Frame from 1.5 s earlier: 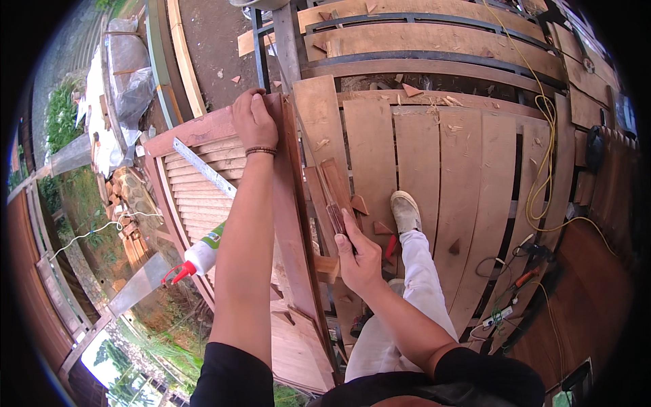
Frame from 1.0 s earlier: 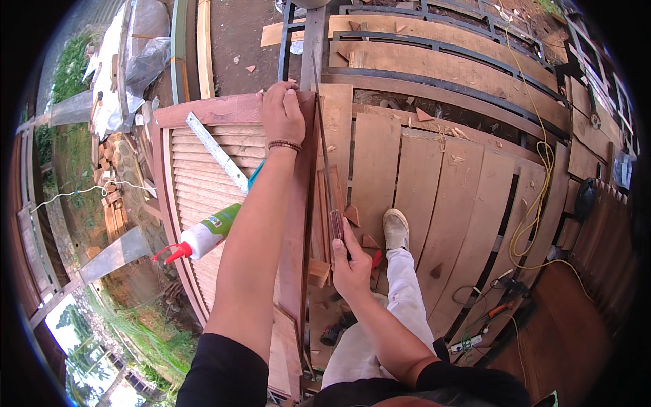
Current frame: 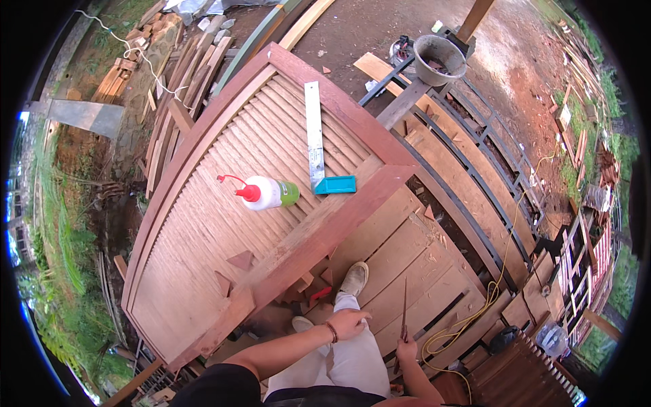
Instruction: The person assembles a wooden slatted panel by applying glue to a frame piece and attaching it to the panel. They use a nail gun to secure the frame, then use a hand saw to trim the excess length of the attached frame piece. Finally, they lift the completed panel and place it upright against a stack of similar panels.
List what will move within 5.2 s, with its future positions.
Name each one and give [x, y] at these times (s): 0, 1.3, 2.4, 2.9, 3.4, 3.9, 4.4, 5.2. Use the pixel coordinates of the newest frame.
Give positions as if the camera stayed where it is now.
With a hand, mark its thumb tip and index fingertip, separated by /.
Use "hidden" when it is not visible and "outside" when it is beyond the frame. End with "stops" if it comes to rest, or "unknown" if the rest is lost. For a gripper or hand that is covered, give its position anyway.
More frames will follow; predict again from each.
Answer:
glue bottle with red cap: [267, 193] [267, 193] [249, 173] [329, 220] [374, 247] hidden hidden hidden
try square with teal handle: [316, 148] [316, 148] [316, 148] [316, 148] [316, 148] [316, 148] [329, 143] [377, 308]
triangular wood offcut: [242, 260] [242, 260] [253, 254] [311, 320] hidden hidden hidden hidden
short plank with angled ends: [224, 324] [224, 324] [224, 324] [224, 324] [224, 324] [224, 324] [241, 318] [278, 348]
left hand: [368, 320]/[371, 317] [306, 383]/[306, 374] [259, 261]/[247, 245] [318, 326]/[315, 312] [327, 309]/[325, 305] [245, 304]/[223, 294] [256, 311]/[239, 294] [305, 343]/[297, 325]
right hand: [400, 339]/[405, 332] [317, 311]/[305, 305] [269, 191]/[279, 155] [322, 258]/[342, 224] [368, 255]/[383, 241] [389, 239]/[394, 230] [351, 180]/[348, 155] [364, 342]/[369, 332]

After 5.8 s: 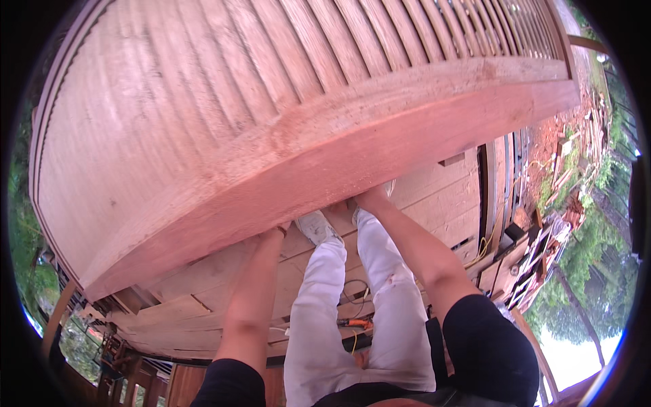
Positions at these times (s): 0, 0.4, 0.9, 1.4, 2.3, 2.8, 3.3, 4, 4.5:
louvered wooden panel: [244, 81] [157, 95] [163, 88] [180, 90] hidden hidden hidden outside outside
try square with teal handle: [361, 164] [280, 105] stops
short plank with angled ends: [233, 209] [218, 175] stops
left hand: [289, 199]/[272, 186] [162, 258]/[173, 243] [160, 225]/[168, 216] [159, 260]/[167, 251] unknown
right hand: [351, 187]/[356, 172] [399, 143]/[381, 138] [408, 99]/[392, 98] [419, 153]/[404, 146] unknown

